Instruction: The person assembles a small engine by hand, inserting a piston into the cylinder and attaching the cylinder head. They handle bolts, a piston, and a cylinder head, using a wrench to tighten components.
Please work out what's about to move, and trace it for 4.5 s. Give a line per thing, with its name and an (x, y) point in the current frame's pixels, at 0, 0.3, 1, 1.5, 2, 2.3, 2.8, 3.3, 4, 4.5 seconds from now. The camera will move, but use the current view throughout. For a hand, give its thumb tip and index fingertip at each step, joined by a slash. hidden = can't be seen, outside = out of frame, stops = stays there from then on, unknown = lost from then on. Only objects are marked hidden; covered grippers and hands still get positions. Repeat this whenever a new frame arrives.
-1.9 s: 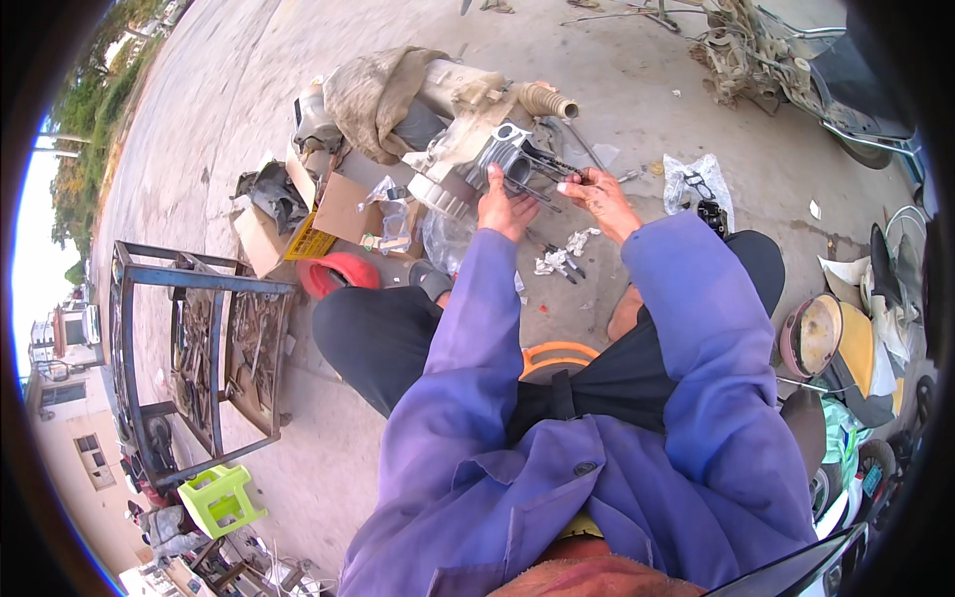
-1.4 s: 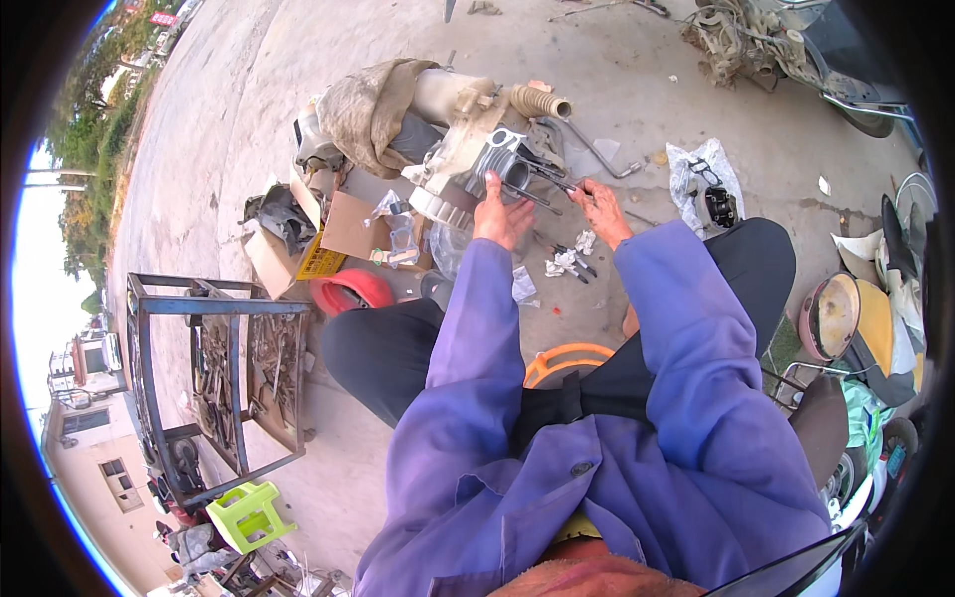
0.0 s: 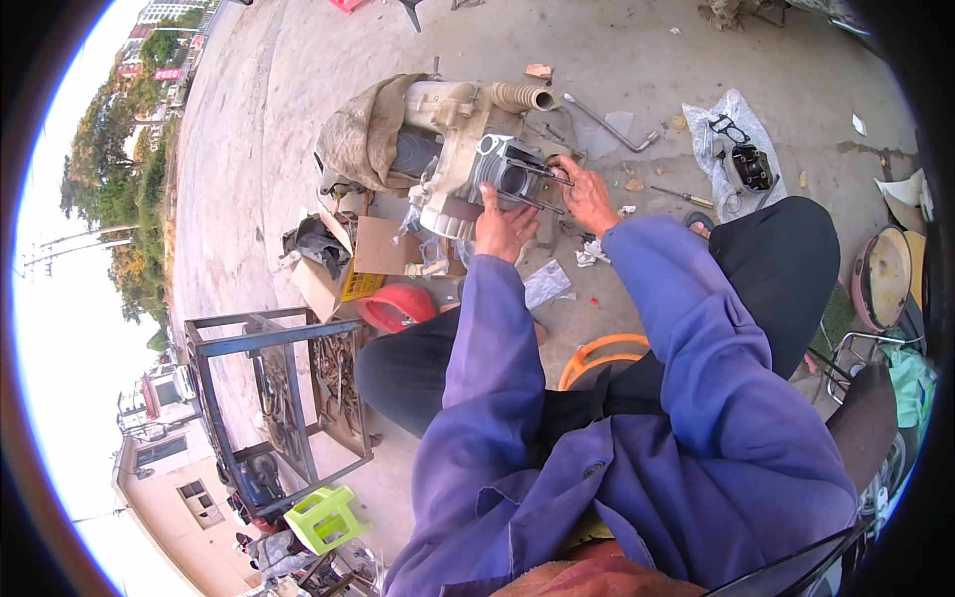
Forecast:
scooter engine with finned cylinder: (464, 145) (464, 145) (464, 145) (448, 162) (458, 144) (457, 141) (452, 151) stops
dark timing chain: (543, 169) (542, 165) (542, 165) (522, 170) (534, 160) (531, 162) (528, 165) (531, 170) (541, 169) (543, 170)
left hand: (478, 185)/(509, 192) (479, 184)/(510, 191) (483, 181)/(514, 193) (479, 173)/(472, 198) (484, 174)/(456, 184) (481, 174)/(451, 178) (444, 166)/(423, 175) (409, 219)/(401, 230) (427, 212)/(457, 205) (445, 213)/(440, 207)
right hand: (562, 183)/(553, 168) (559, 167)/(556, 160) (547, 156)/(564, 178) (533, 167)/(540, 166) (526, 167)/(552, 173) (527, 169)/(551, 175) (535, 171)/(549, 167) (534, 168)/(563, 188) (547, 167)/(585, 190) (548, 166)/(583, 187)

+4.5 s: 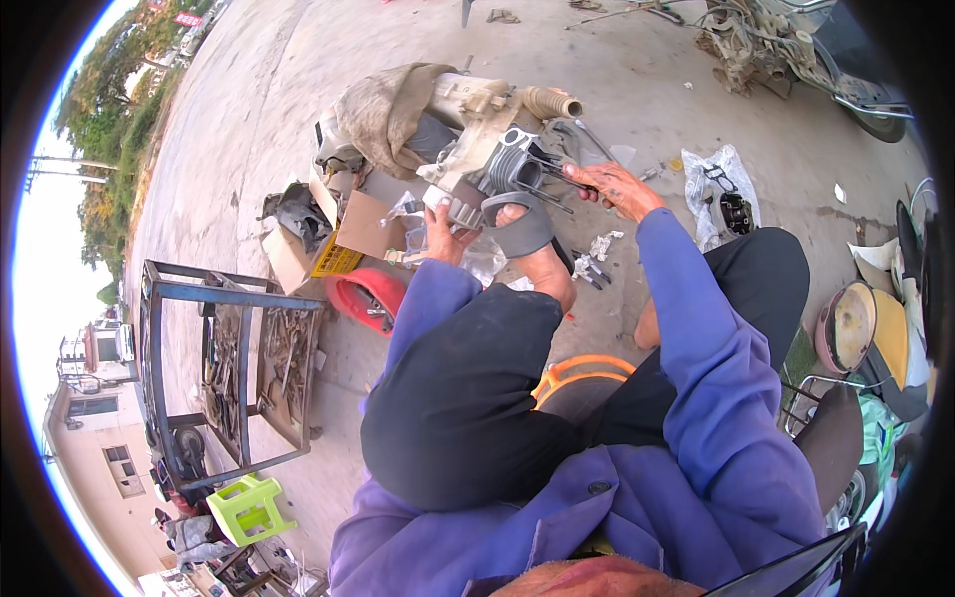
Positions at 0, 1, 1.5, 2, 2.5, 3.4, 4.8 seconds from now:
left hand: (444, 202)/(437, 198) (422, 190)/(462, 203) (450, 207)/(417, 192) (435, 195)/(440, 195) (426, 188)/(456, 197) (438, 201)/(431, 203) (438, 200)/(436, 196)

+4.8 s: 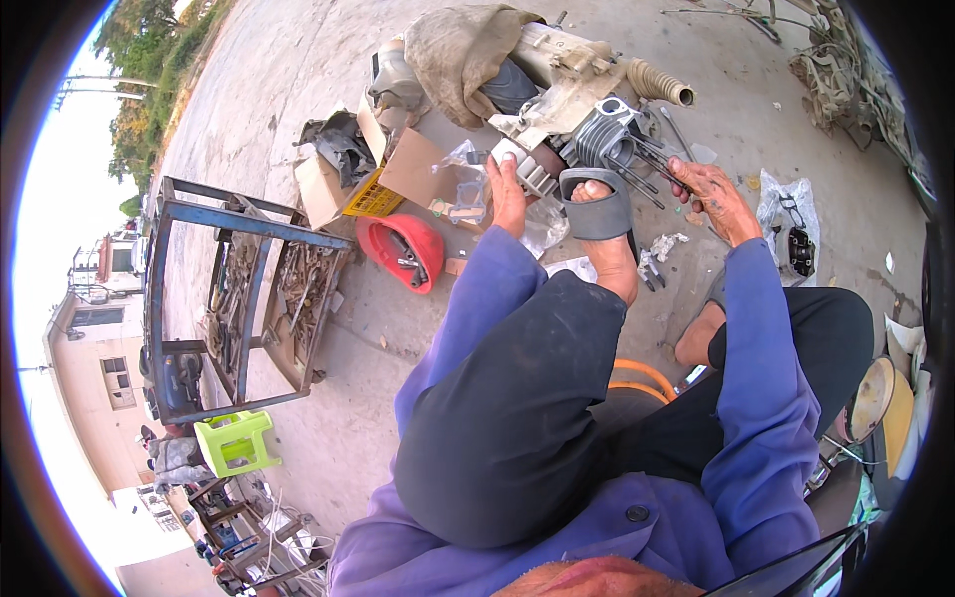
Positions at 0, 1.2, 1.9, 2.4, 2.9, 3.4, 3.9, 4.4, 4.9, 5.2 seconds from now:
dark timing chain: (661, 164) (649, 159) (657, 164) (654, 161) (656, 165) (665, 168) (682, 165) (681, 164) (676, 165) (673, 166)
left hand: (503, 156)/(499, 153) (498, 156)/(516, 158) (501, 155)/(512, 155) (492, 152)/(519, 158) (495, 151)/(520, 160) (506, 152)/(515, 157) stops
right hand: (672, 160)/(677, 192) (666, 162)/(669, 186) (670, 160)/(668, 186) (664, 160)/(669, 187) (669, 160)/(670, 185) (681, 158)/(677, 179) (700, 146)/(689, 164) (699, 145)/(686, 166) (692, 149)/(681, 171) (687, 151)/(676, 173)

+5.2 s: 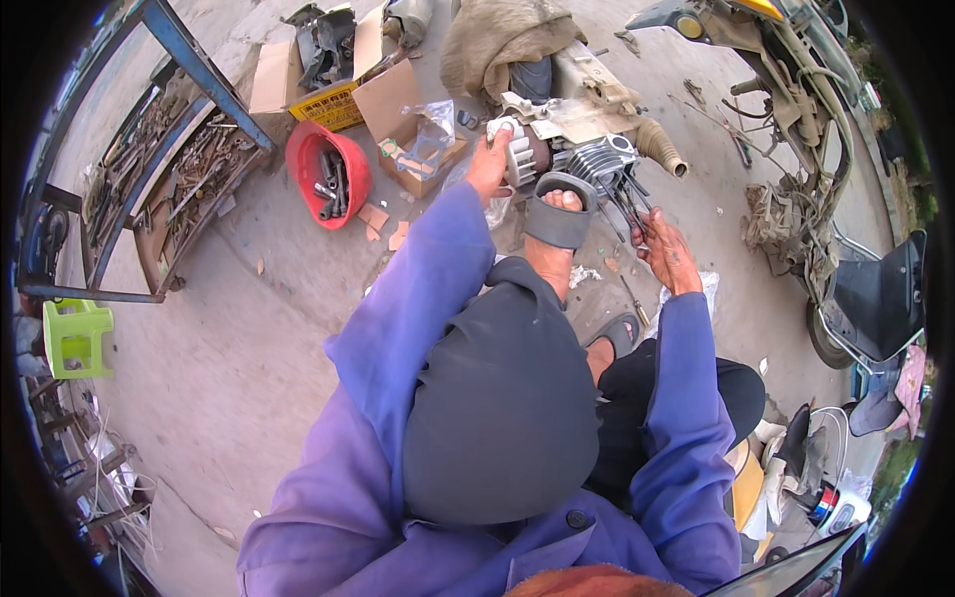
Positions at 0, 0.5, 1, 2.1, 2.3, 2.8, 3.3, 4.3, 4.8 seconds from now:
dark timing chain: (636, 213) (628, 204) (629, 205) (658, 239) (658, 238) (662, 241) (664, 241) (642, 220) (629, 203)
left hand: (506, 126)/(493, 135) (456, 129)/(443, 126) (372, 143)/(364, 137) (435, 194)/(430, 183) (444, 193)/(436, 180) (457, 198)/(449, 183) (462, 199)/(454, 180) (360, 189)/(343, 177) (212, 151)/(199, 141)
right hand: (656, 209)/(633, 220) (645, 199)/(627, 215) (645, 197)/(630, 213) (697, 236)/(658, 240) (696, 237)/(658, 241) (698, 241)/(661, 243) (699, 239)/(661, 242) (669, 216)/(640, 225) (650, 203)/(637, 217)

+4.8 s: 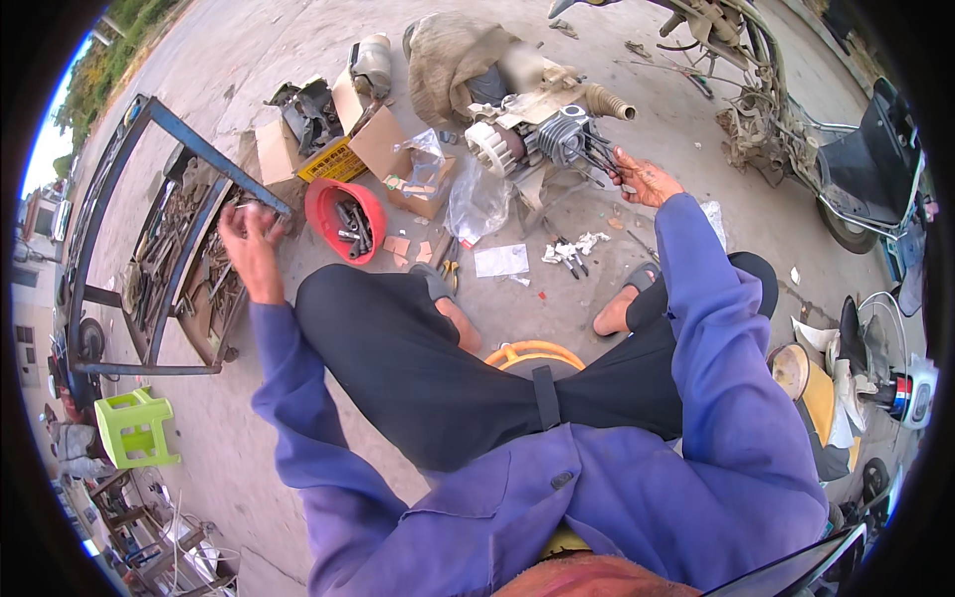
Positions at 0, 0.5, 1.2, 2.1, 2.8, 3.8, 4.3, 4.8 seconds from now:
dark timing chain: (603, 158) (613, 159) (612, 156) (626, 170) (620, 164) (618, 163) (629, 163) (629, 159)
left hand: (256, 205)/(240, 203) (346, 194)/(320, 184) (366, 188)/(336, 177) (520, 165)/(472, 128) (516, 162)/(472, 127) (513, 159)/(469, 130) (516, 157)/(473, 134) (511, 146)/(473, 141)
right hand: (618, 151)/(614, 168) (625, 146)/(618, 162) (625, 147)/(618, 160) (646, 159)/(633, 175) (638, 161)/(631, 172) (637, 160)/(629, 171) (641, 162)/(637, 172) (640, 160)/(637, 171)

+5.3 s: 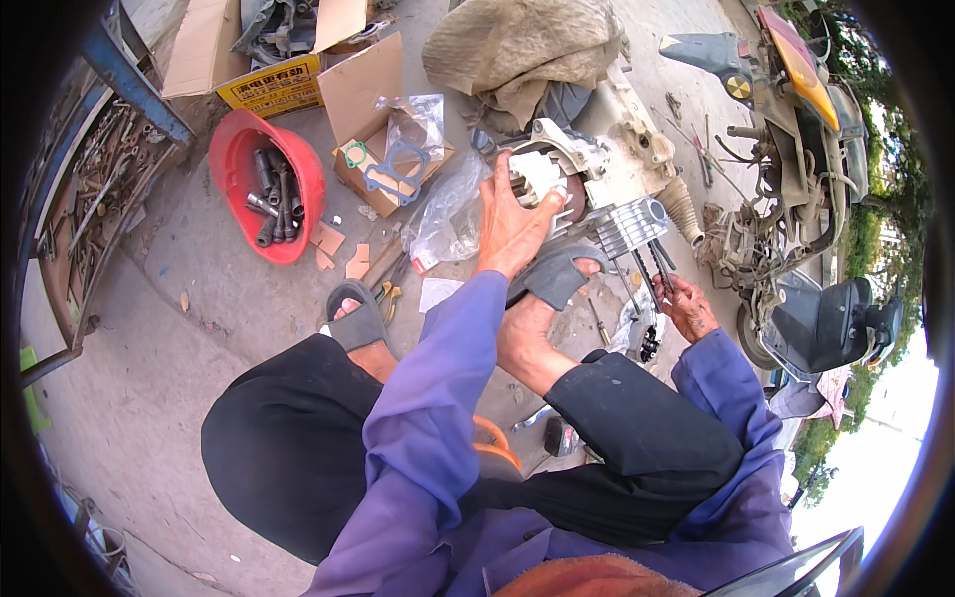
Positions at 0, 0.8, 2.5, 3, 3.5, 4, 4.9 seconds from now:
left hand: (559, 197)/(503, 155) (559, 216)/(513, 148) (561, 212)/(508, 157) (563, 203)/(506, 157) (564, 206)/(505, 155) (565, 208)/(503, 155) (563, 199)/(503, 161)

